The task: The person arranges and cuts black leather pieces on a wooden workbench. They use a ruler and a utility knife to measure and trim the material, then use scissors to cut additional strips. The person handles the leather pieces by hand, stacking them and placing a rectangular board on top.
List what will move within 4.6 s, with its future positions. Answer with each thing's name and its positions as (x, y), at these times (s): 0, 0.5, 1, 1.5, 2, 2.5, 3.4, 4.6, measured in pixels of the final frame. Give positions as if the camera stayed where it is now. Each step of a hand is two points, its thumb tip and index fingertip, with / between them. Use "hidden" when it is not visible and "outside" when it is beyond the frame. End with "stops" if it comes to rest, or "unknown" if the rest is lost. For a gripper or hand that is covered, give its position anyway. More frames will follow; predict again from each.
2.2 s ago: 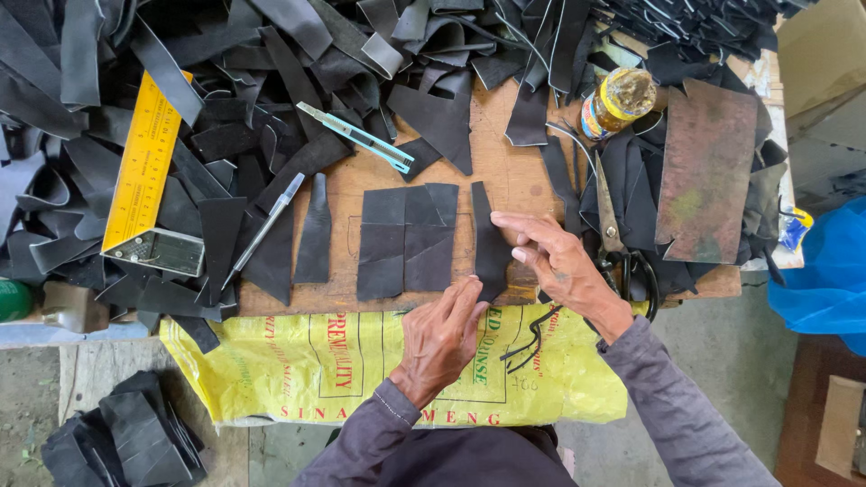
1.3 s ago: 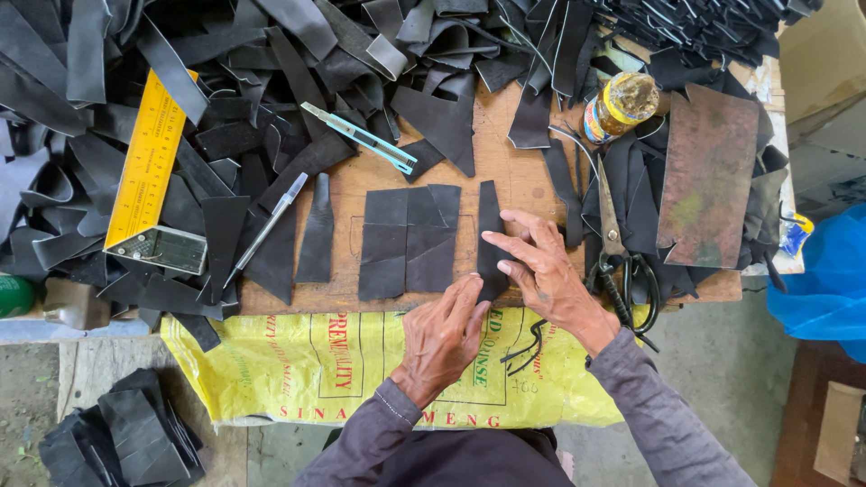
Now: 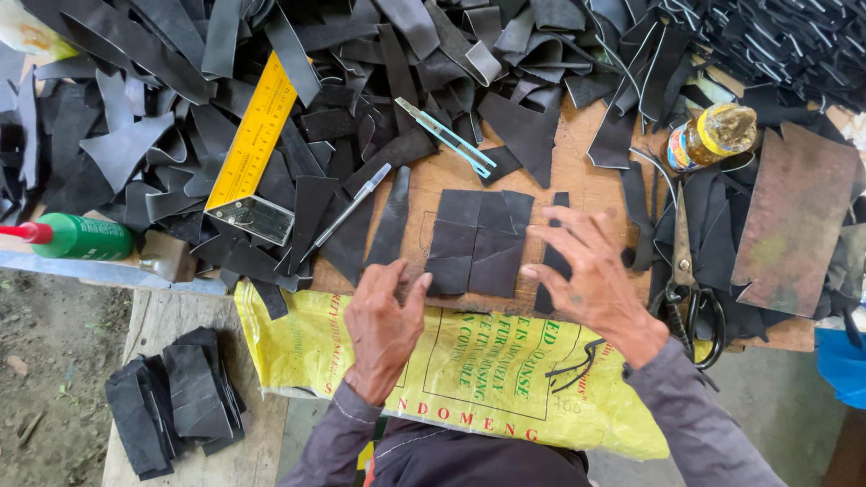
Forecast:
narrow bottle-shaped black leather strip: (391, 221) (391, 221) (391, 221) (391, 221) (316, 187) (375, 236) (381, 237) (362, 242)
black leather patchwork panel: (479, 243) (479, 243) (474, 243) (477, 238) (471, 239) (447, 243) stops
left hand: (428, 276)/(406, 261) (439, 264)/(424, 263) (433, 257)/(422, 261) (427, 248)/(413, 252) (302, 234)/(287, 230) (360, 274)/(347, 255) (370, 285)/(356, 296) (361, 282)/(350, 299)
right hand: (526, 273)/(533, 232) (493, 278)/(492, 219) (489, 279)/(492, 216) (461, 268)/(464, 231) (447, 293)/(453, 223) (439, 282)/(438, 229) (469, 251)/(471, 207) (364, 139)/(359, 81)

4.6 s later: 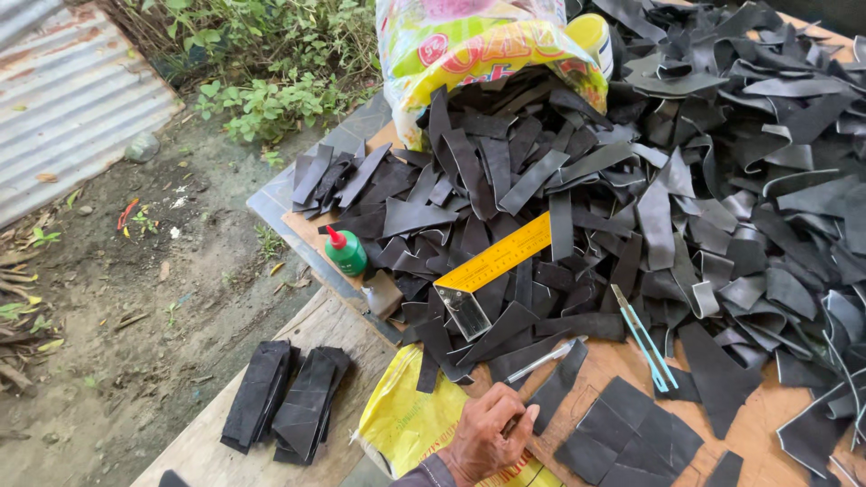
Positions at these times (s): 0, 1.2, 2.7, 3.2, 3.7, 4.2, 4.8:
yellow try square ruler: (498, 256) (498, 256) (498, 256) (499, 256) (472, 179) (414, 190) (455, 418)
left hand: (536, 413)/(519, 420) (536, 414)/(524, 417) (475, 257)/(467, 251) (478, 298)/(465, 271) (425, 209)/(415, 204) (380, 247)/(378, 233) (399, 422)/(399, 413)
right hand: (629, 323)/(648, 285) (613, 459)/(631, 428) (598, 445)/(615, 413) (595, 445)/(612, 413) (596, 445)/(613, 413) (596, 367)/(603, 353) (479, 269)/(485, 255)

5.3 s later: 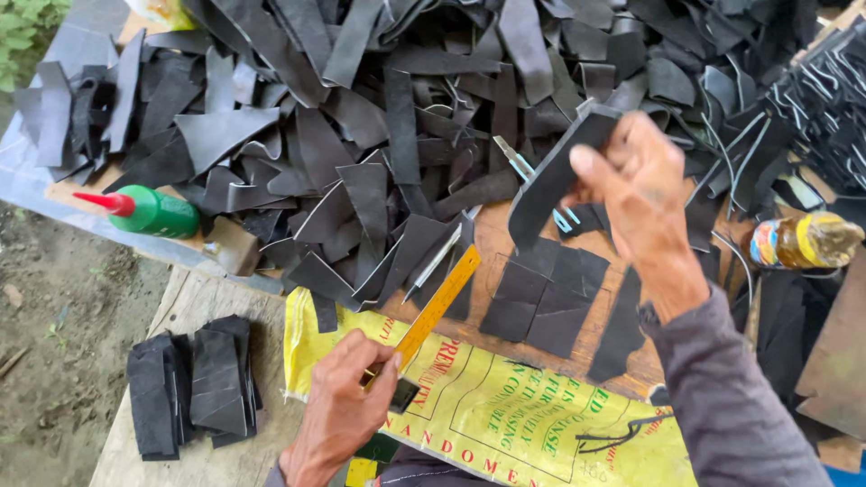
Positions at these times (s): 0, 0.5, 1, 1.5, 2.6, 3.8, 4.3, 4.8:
yellow try square ruler: (436, 308) (424, 278) (471, 320) (412, 245) (295, 64) stops
narrow bottle-shaped black leather strip: hidden (453, 267) (458, 273) (448, 267) (443, 243) stops
black leather strip with a rounded end: (558, 173) (549, 331) (548, 330) (540, 329) (532, 326) (479, 280) stops
clear ballpoint pen: (438, 257) (425, 233) (423, 239) (389, 248) (402, 211) stops
left hand: (397, 358)/(389, 359) (402, 346)/(395, 350) (423, 365)/(419, 364) (366, 280)/(357, 285) (248, 136)/(247, 134) (463, 290)/(467, 297) (464, 288)/(467, 292) (469, 287)/(473, 291)
right hand: (577, 149)/(589, 135) (537, 306)/(536, 292) (538, 308)/(531, 294) (535, 307)/(519, 289) (532, 306)/(520, 291) (540, 250)/(540, 226) (518, 273)/(494, 248) (505, 265)/(495, 242)

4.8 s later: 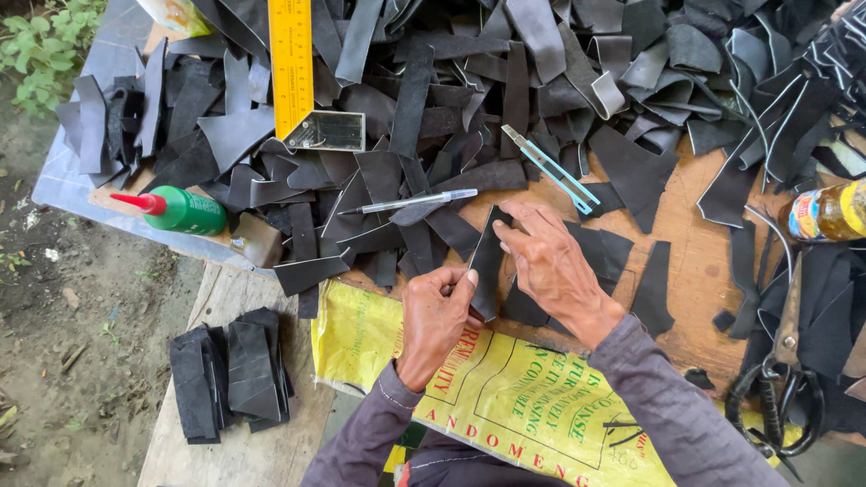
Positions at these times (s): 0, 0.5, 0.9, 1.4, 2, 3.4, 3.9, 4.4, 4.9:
narrow bottle-shaped black leather strip: (456, 233) (419, 216) (421, 207) stops
black leather strip with a rounded end: (489, 264) (482, 263) (484, 264) (485, 260) (483, 265) (497, 259) (507, 248) (490, 262) (490, 262)
left hand: (476, 270)/(481, 275) (437, 259)/(456, 225) (457, 266)/(454, 257) (465, 266)/(460, 265) (470, 301)/(470, 267) (469, 292)/(494, 240) (478, 300)/(511, 247) (473, 291)/(451, 320) (439, 242)/(430, 228)
right hand: (510, 248)/(499, 225) (512, 253)/(495, 227) (512, 253)/(497, 228) (520, 248)/(494, 225) (519, 247)/(498, 228) (638, 223)/(629, 210) (691, 327)/(691, 314) (674, 291)/(665, 289) (688, 299)/(702, 291)

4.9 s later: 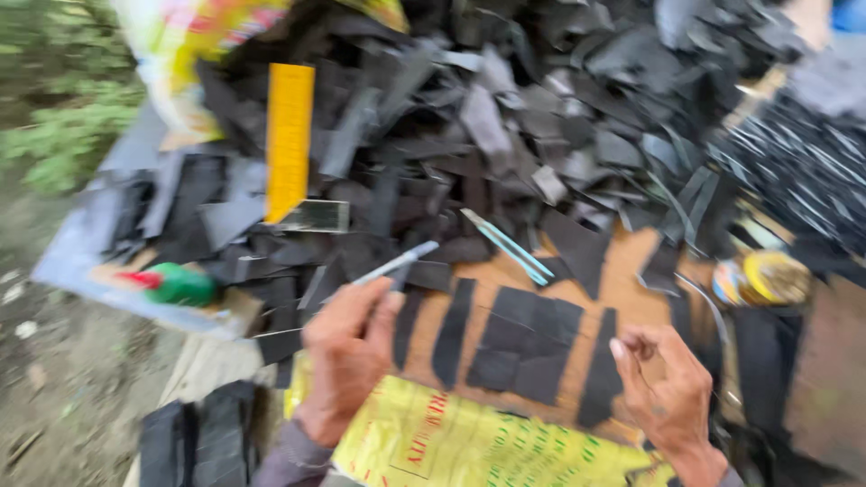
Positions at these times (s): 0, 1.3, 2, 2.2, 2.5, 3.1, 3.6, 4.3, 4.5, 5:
tapered black leather piece with a side bump: (599, 369) (599, 369) (599, 369) (599, 369) (599, 369) (599, 369) (599, 369) (603, 321) stops
long narrow black leather strip: hidden (666, 341) (555, 393) (547, 406) (583, 364) (567, 344) (568, 346) (573, 342) (573, 342) (576, 336)
left hand: (392, 299)/(384, 286) (546, 378)/(547, 373) (561, 372)/(540, 375) (525, 387)/(518, 366) (551, 392)/(553, 361) (548, 370)/(547, 354) (547, 371)/(543, 357) (520, 343)/(512, 327) (502, 347)/(497, 316) (508, 355)/(509, 320)
right hand: (623, 348)/(634, 340) (700, 389)/(714, 389) (553, 418)/(544, 417) (560, 432)/(560, 432) (587, 345)/(600, 350) (576, 348)/(580, 324) (572, 344)/(574, 330) (561, 377)/(573, 337) (557, 375)/(568, 339) (551, 372)/(562, 336)

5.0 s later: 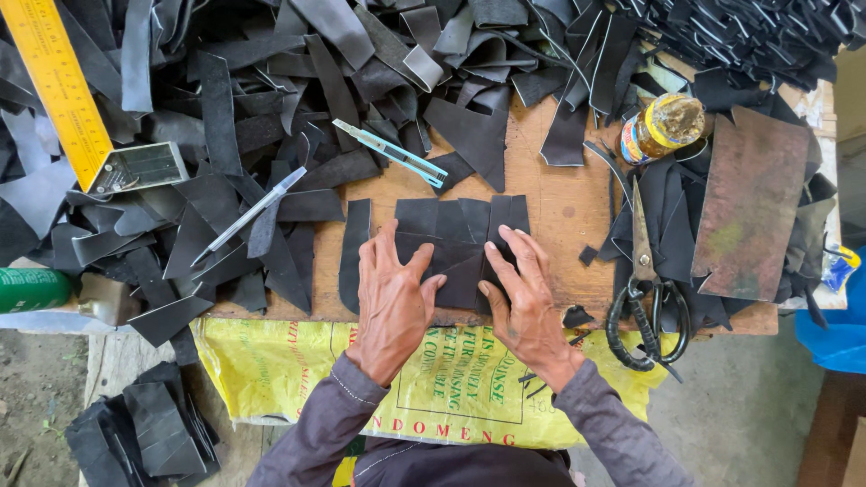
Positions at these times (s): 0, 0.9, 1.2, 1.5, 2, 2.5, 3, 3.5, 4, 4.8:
tapered black leather piece with a side bump: (518, 219) (521, 214) (521, 220) (528, 247) stops
long narrow black leather strip: (498, 243) (500, 242) (500, 231) (508, 221) stops
left hand: (438, 280)/(430, 243) (439, 282)/(430, 243) (438, 281)/(429, 241) (436, 279)/(427, 239) (418, 275)/(415, 235) (317, 247)/(315, 227) (380, 294)/(347, 272) (358, 274)/(349, 271) (348, 268)/(337, 283) (350, 269)/(332, 269)
right hand: (487, 285)/(489, 245) (489, 278)/(491, 245) (489, 285)/(478, 245) (481, 283)/(476, 237) (462, 273)/(449, 227) (433, 272)/(435, 224) (417, 280)/(415, 233) (415, 280)/(411, 233) (407, 282)/(401, 236) (406, 283)/(402, 237)

